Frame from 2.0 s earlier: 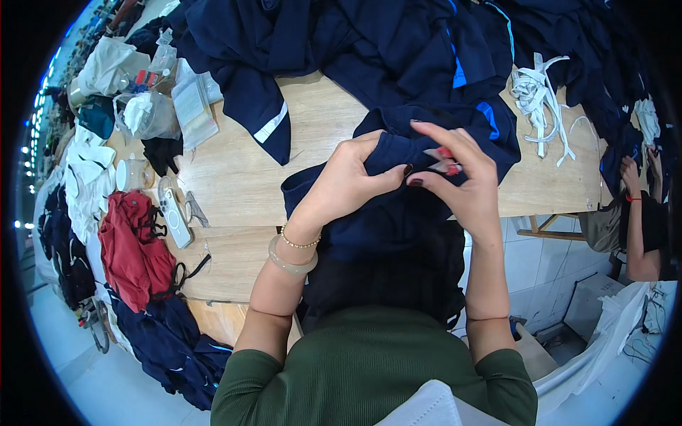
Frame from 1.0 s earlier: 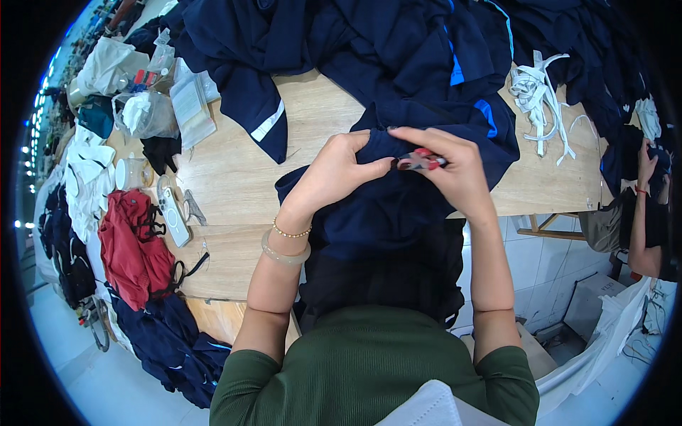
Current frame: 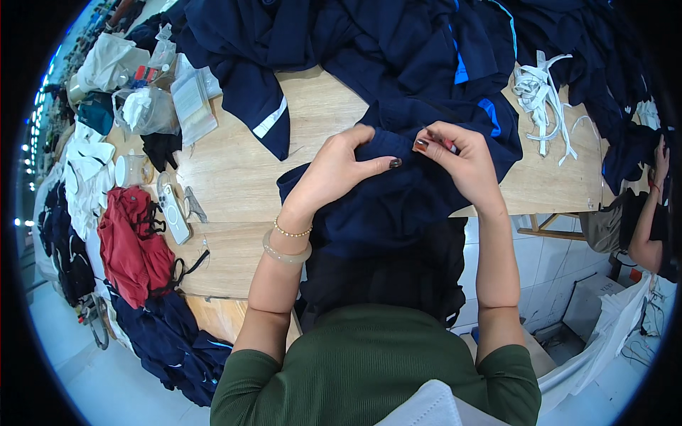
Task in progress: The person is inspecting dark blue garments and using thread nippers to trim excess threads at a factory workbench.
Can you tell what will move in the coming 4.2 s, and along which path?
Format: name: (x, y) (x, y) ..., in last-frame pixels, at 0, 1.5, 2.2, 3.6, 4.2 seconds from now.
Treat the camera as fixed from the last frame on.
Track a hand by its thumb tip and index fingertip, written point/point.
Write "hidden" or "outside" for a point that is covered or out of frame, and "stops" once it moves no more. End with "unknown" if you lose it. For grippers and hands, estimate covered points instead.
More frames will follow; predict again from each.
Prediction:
red-handled thread nippers: (448, 144) (421, 145) (414, 144) (512, 101) (449, 115)
left hand: (393, 166)/(365, 165) (383, 127)/(385, 130) (378, 131)/(380, 135) (351, 167)/(357, 159) (367, 168)/(364, 144)
right hand: (420, 145)/(420, 142) (418, 155)/(433, 142) (413, 153)/(426, 140) (491, 102)/(482, 106) (422, 120)/(417, 113)

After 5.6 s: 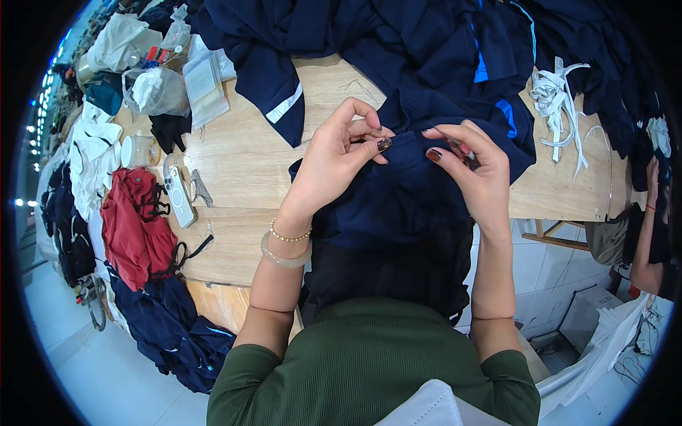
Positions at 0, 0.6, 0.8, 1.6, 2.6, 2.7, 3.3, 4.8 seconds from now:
navy trousers with blue trim: (410, 179) (411, 178) (410, 178) (410, 170) (408, 168) (408, 167) (413, 167) (400, 162)
red-handled thread nippers: (462, 152) (446, 118) (435, 110) (430, 123) (434, 92) (434, 92) (435, 114) (518, 72)
left hand: (384, 140)/(378, 126) (387, 143)/(396, 134) (392, 141)/(399, 129) (380, 107)/(388, 113) (392, 116)/(395, 114) (392, 115)/(395, 113) (383, 105)/(391, 108) (303, 161)/(309, 144)
right hand: (433, 150)/(433, 135) (418, 132)/(417, 135) (407, 127)/(408, 131) (432, 130)/(441, 117) (401, 101)/(399, 98) (400, 101)/(398, 99) (438, 122)/(444, 109) (493, 96)/(489, 103)

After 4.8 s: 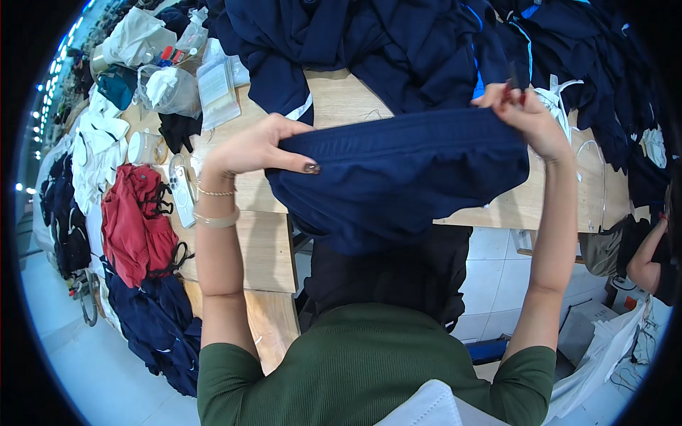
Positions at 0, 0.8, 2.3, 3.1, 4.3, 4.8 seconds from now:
red-handled thread nippers: (511, 88) (471, 196) hidden (460, 127) hidden (462, 123)
left hand: (313, 166)/(318, 151) (310, 172)/(340, 142) (384, 150)/(380, 143) (394, 143)/(383, 139) (364, 131)/(359, 125) (332, 115)/(331, 114)
right hand: (489, 111)/(486, 118) (479, 185)/(459, 159) unknown

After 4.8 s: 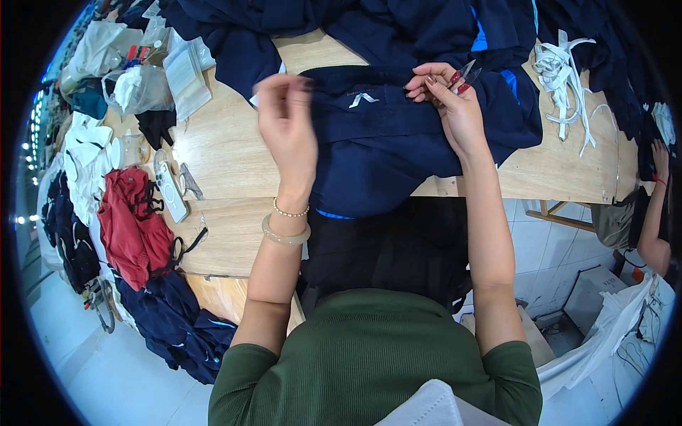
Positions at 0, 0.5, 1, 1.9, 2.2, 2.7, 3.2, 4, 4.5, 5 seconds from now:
red-handled thread nippers: (461, 80) (433, 106) (425, 130) (423, 130) (421, 128) (417, 124) (415, 126) (539, 148) (497, 126) (464, 112)
left hand: (303, 83)/(302, 82) (385, 141)/(386, 111) (384, 139)/(382, 110) (384, 138)/(382, 110) (383, 139)/(381, 110) (390, 139)/(394, 110) (392, 138)/(399, 117) (387, 140)/(396, 120) (304, 72)/(306, 69) (389, 140)/(390, 125)
right hand: (430, 76)/(415, 71) (434, 112)/(443, 100) (424, 136)/(434, 126) (421, 135)/(432, 125) (418, 134)/(429, 124) (412, 132)/(426, 120) (412, 129)/(425, 121) (562, 156)/(514, 150) unknown

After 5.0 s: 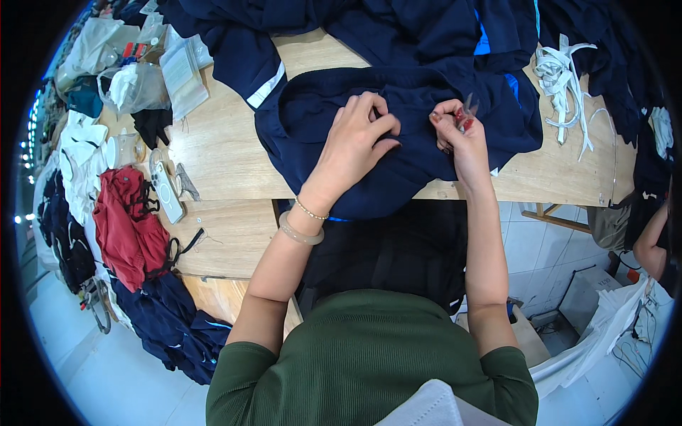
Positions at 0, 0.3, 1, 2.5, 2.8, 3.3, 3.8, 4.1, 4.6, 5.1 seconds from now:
red-handled thread nippers: (466, 116) (451, 123) (445, 151) (436, 118) (428, 118) (420, 112) (424, 113) (424, 109) stops
left hand: (390, 142)/(392, 128) (279, 90)/(282, 92) (364, 116)/(371, 109) (387, 122)/(386, 118) (382, 107)/(384, 106) (383, 107)/(383, 105) (382, 107)/(382, 105) (381, 104)/(382, 103) (349, 86)/(356, 87) (383, 122)/(381, 118)
right hand: (436, 112)/(436, 119) (420, 126)/(425, 119) (425, 147)/(426, 146) (430, 127)/(440, 116) (431, 125)/(435, 114) (426, 116)/(428, 107) stops

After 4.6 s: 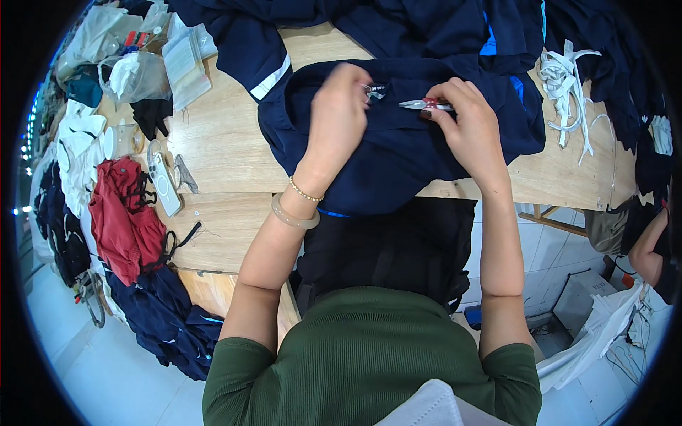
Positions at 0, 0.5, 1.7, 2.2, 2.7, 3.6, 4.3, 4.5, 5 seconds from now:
red-handled thread nippers: (428, 104) (432, 105) (423, 117) (439, 110) (438, 110) (418, 124) (445, 110) (450, 108) (453, 93)
left hand: (354, 81)/(361, 82) (386, 118)/(385, 114) (380, 102)/(380, 102) (364, 99)/(367, 98) (390, 132)/(386, 122) (381, 111)/(381, 113) (373, 93)/(373, 91) (393, 103)/(386, 96) (401, 118)/(395, 106)
right hand: (432, 110)/(435, 103) (433, 114)/(437, 102) (426, 121)/(430, 112) (437, 120)/(439, 107) (436, 121)/(439, 108) (420, 129)/(423, 119) (439, 117)/(442, 105) (444, 113)/(446, 104) (460, 91)/(445, 80)

